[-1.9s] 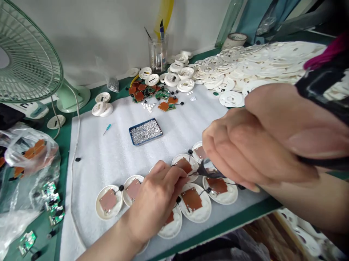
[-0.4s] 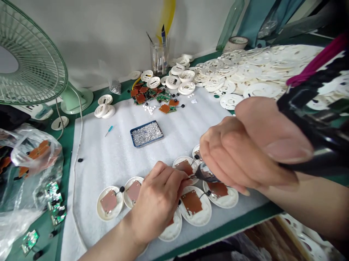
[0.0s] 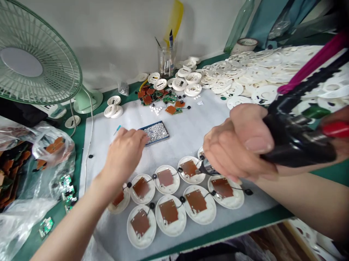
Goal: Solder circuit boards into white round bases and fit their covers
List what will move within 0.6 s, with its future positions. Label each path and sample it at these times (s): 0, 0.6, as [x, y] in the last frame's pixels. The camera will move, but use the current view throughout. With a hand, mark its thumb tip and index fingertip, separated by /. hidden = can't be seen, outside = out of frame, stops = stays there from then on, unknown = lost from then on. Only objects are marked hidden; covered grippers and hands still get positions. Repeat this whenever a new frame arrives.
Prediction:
electric screwdriver with pink cord: [275, 141] [158, 152]
right hand: [291, 88]/[263, 155] [168, 121]/[150, 163]

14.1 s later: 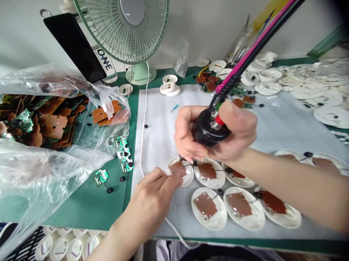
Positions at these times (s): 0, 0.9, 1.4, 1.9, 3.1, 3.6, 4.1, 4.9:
electric screwdriver with pink cord: [206, 132] [276, 133] [218, 179] [288, 141] hidden [207, 135] [271, 123] [229, 90]
left hand: [175, 185]/[184, 180] [180, 182]/[186, 185] [168, 182]/[182, 183] [177, 183]/[182, 187] [177, 183]/[180, 185] [162, 184]/[173, 179] [174, 191]/[187, 181] unknown

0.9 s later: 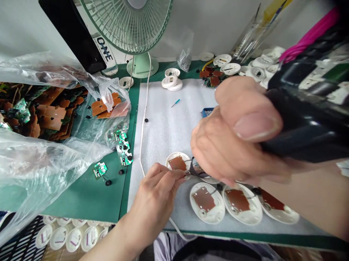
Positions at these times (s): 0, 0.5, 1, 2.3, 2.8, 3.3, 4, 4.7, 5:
electric screwdriver with pink cord: [284, 127] [218, 174] [294, 136] hidden [209, 130] [278, 118] [234, 85] stops
white round base with circuit board: [327, 164] [327, 164] [327, 164] [327, 164] [327, 164] [327, 164] [327, 164] [344, 168] outside
left hand: [180, 176]/[185, 179] [168, 176]/[181, 177] [177, 176]/[181, 180] [176, 176]/[179, 179] [162, 178]/[172, 173] [173, 184]/[187, 175] unknown

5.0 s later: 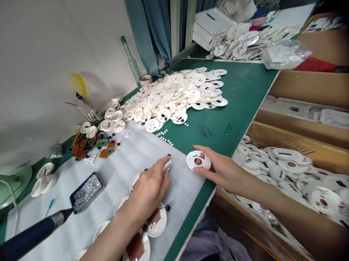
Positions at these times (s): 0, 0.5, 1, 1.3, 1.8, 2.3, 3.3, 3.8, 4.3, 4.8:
white round cover with cutouts: [198, 161] [200, 163] [214, 164] [216, 164] [202, 163] [198, 169] [207, 159] [199, 168] [194, 169] [175, 174]
white round base with circuit board: [166, 166] [168, 167] [182, 180] [182, 182] [179, 180] [177, 179] [175, 176] [174, 176] [172, 176] [175, 179]
left hand: [167, 173]/[170, 160] [171, 171]/[173, 161] [194, 186]/[188, 170] [184, 175]/[188, 174] [180, 181]/[187, 180] [184, 196]/[180, 172] [173, 179]/[184, 181] [181, 190]/[188, 178] [173, 191]/[184, 177] [180, 189]/[168, 161]
right hand: [195, 167]/[194, 149] [201, 166]/[198, 154] [211, 167]/[215, 171] [210, 167]/[209, 162] [202, 169]/[204, 168] [194, 163]/[189, 154] [206, 155]/[203, 149] [199, 164]/[196, 157] [193, 165]/[190, 157] [179, 167]/[171, 160]

